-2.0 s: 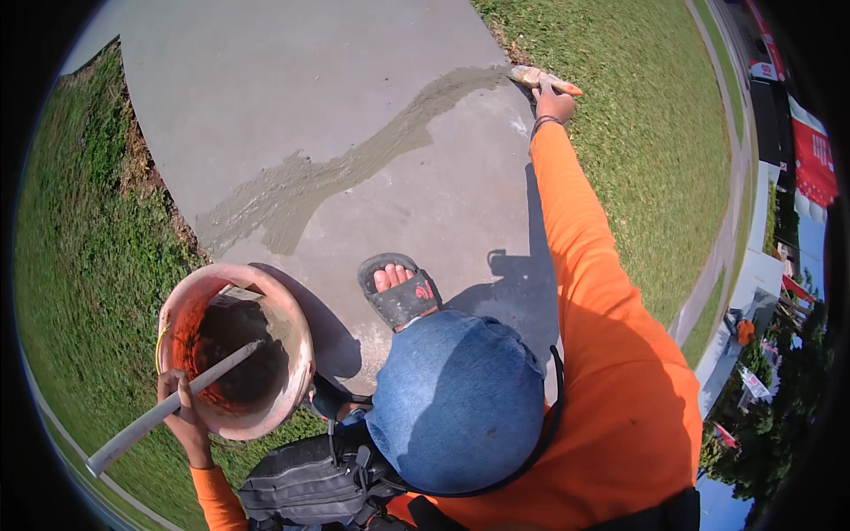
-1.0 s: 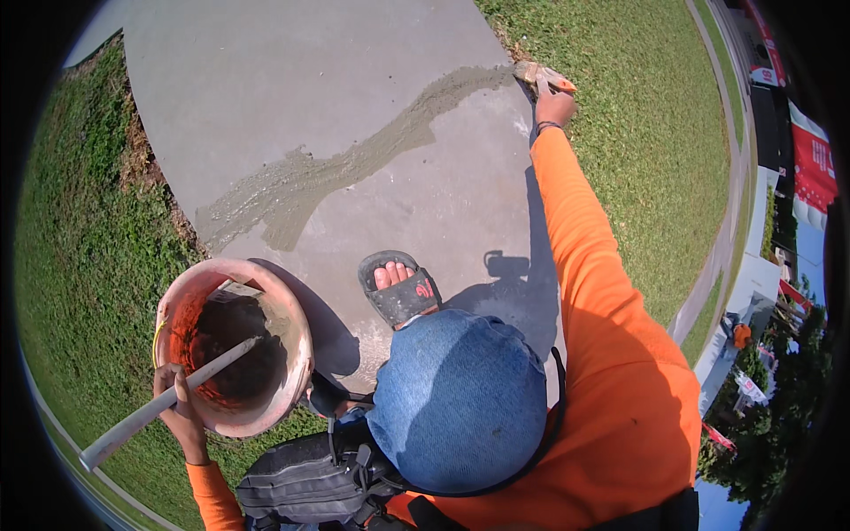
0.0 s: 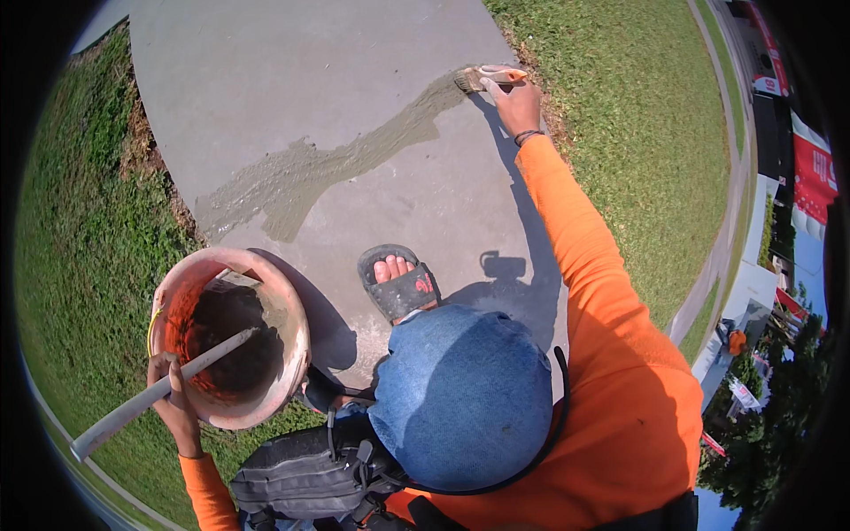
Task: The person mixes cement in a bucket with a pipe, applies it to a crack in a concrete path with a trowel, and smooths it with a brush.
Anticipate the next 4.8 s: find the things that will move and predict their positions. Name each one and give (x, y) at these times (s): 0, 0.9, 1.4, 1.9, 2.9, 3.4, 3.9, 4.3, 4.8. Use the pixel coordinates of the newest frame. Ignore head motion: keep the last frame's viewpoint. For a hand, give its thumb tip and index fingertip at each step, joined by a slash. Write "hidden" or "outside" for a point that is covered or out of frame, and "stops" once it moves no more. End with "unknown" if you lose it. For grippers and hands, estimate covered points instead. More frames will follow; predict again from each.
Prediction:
paintbrush with orange-tipped wooden handle: (489, 77) (476, 90) (469, 111) (414, 148) (266, 268) (276, 274) (258, 288) (255, 273) (261, 269)
gray plastic pipe: (162, 388) (161, 388) (159, 392) (159, 398) (144, 374) (143, 371) (144, 370) (143, 373) (143, 377)
left hand: (170, 362)/(173, 363) (172, 363)/(173, 361) (171, 363)/(172, 363) (174, 366)/(176, 364) (189, 351)/(186, 343) stops
right hand: (487, 78)/(491, 69) (474, 92)/(477, 82) (474, 118)/(470, 102) (423, 154)/(412, 140) (265, 283)/(270, 266) (271, 273)/(276, 270) (260, 296)/(252, 286) (258, 288)/(254, 278) (265, 251)/(261, 253)

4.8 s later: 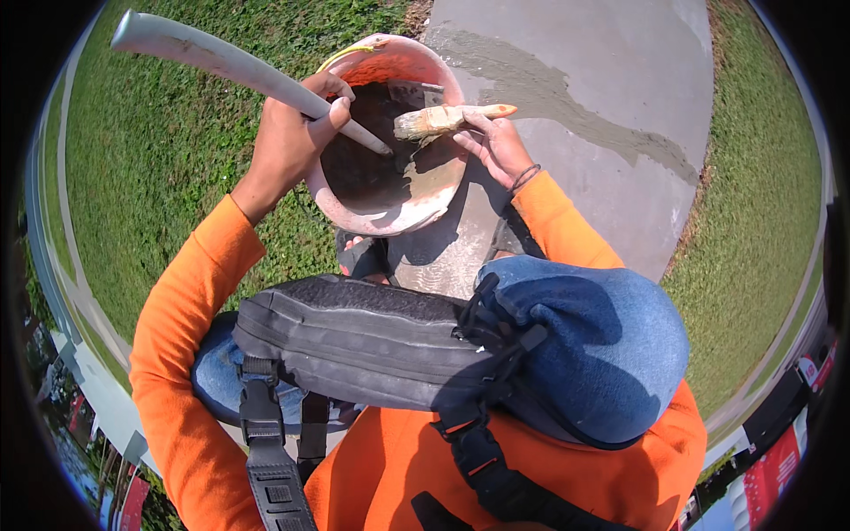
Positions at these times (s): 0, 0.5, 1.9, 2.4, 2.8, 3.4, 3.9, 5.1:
paintbrush with orange-tipped wooden handle: (449, 119) (628, 138) (668, 174) (681, 167) (685, 168) (701, 188) (686, 173) (699, 179)
gray plastic pipe: (266, 80) (271, 103) stops
left hand: (349, 103)/(344, 97) (326, 100)/(326, 98) (312, 98)/(310, 101) (310, 99)/(307, 99) (309, 98)/(307, 100) (305, 97)/(300, 100) (302, 96)/(294, 100) (300, 93)/(295, 96)
right hand: (471, 111)/(460, 109) (641, 151)/(634, 140) (659, 182)/(668, 164) (684, 166)/(685, 164) (688, 166)/(690, 166) (707, 189)/(706, 188) (694, 175)/(695, 178) (705, 184)/(706, 182)

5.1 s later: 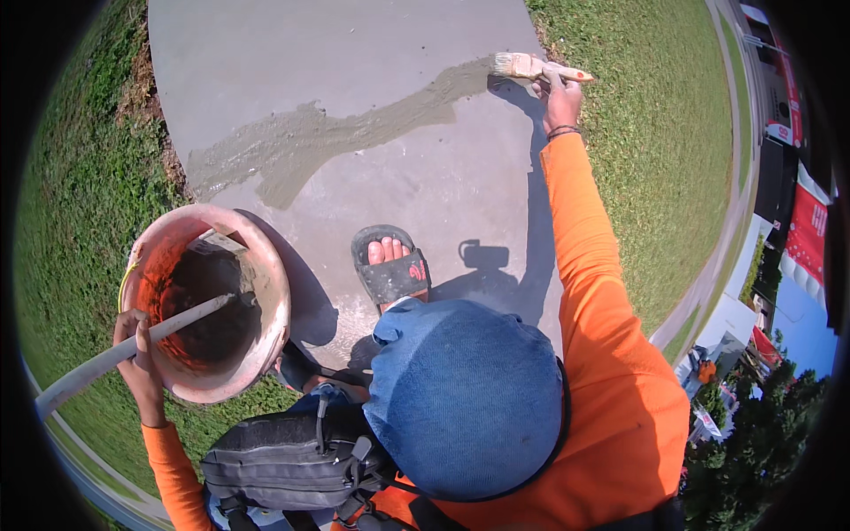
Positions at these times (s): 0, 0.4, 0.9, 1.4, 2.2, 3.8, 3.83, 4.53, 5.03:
paintbrush with orange-tipped wooden handle: (537, 68) (532, 66) (526, 73) (490, 74) (483, 68) (304, 171) (285, 190) (261, 241) (320, 182)
orange cement bucket: (207, 303) (209, 300) (207, 302) (205, 304) (204, 304) (206, 301) (204, 304) (198, 319) (205, 305)
gray plastic pipe: (133, 346) (133, 342) (132, 344) (131, 346) (129, 348) (116, 342) (115, 346) (128, 318) (119, 338)
left hand: (140, 322)/(142, 322) (140, 319)/(142, 318) (140, 320)/(143, 321) (140, 322)/(142, 321) (138, 322)/(141, 322) (152, 315)/(155, 312) (154, 313)/(157, 311) (166, 312)/(165, 310) (162, 312)/(162, 306)
right hand: (545, 69)/(547, 65) (536, 63)/(538, 63) (529, 70)/(533, 70) (501, 66)/(505, 64) (488, 61)/(492, 59) (308, 168)/(304, 152) (287, 189)/(284, 173) (258, 242)/(262, 229) (340, 167)/(332, 165)

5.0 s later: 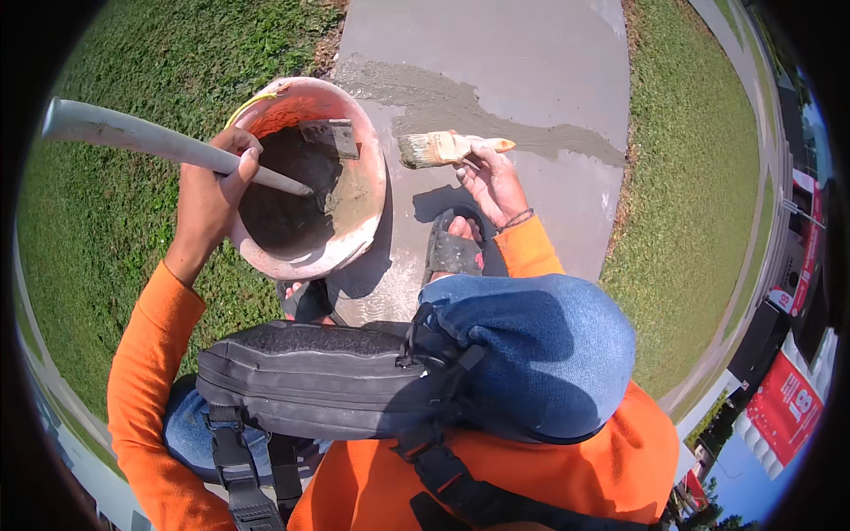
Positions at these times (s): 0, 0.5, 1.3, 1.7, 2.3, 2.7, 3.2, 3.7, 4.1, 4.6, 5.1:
paintbrush with orange-tipped wooden handle: (452, 147) (622, 180) (628, 181) (624, 177) (628, 158) (638, 150) (648, 178) (600, 148) (651, 163) (362, 108) (320, 196)
orange cement bucket: (305, 178) (294, 182) (291, 183) (292, 182) (290, 183) (290, 182) (290, 183) (282, 184) (284, 186) (310, 182) (306, 193)
gray plastic pipe: (183, 149) (187, 170) (186, 169) (186, 169) (188, 168) (188, 169) (187, 168) (179, 167) (178, 176) (173, 167) (175, 178)
left hand: (256, 156)/(254, 152) (224, 154)/(225, 156) (220, 153)/(218, 156) (223, 152)/(219, 159) (219, 152)/(218, 159) (220, 153)/(218, 159) (219, 149)/(215, 157) (210, 149)/(206, 157) (212, 156)/(210, 163) (261, 160)/(259, 142) (270, 178)/(266, 167)
right hand: (478, 146)/(467, 141) (618, 180)/(626, 176) (630, 180)/(633, 179) (629, 175)/(628, 177) (624, 153)/(634, 157) (640, 147)/(642, 147) (654, 178)/(651, 181) (600, 151)/(608, 148) (655, 164)/(660, 171) (364, 124)/(368, 105) (326, 207)/(318, 191)

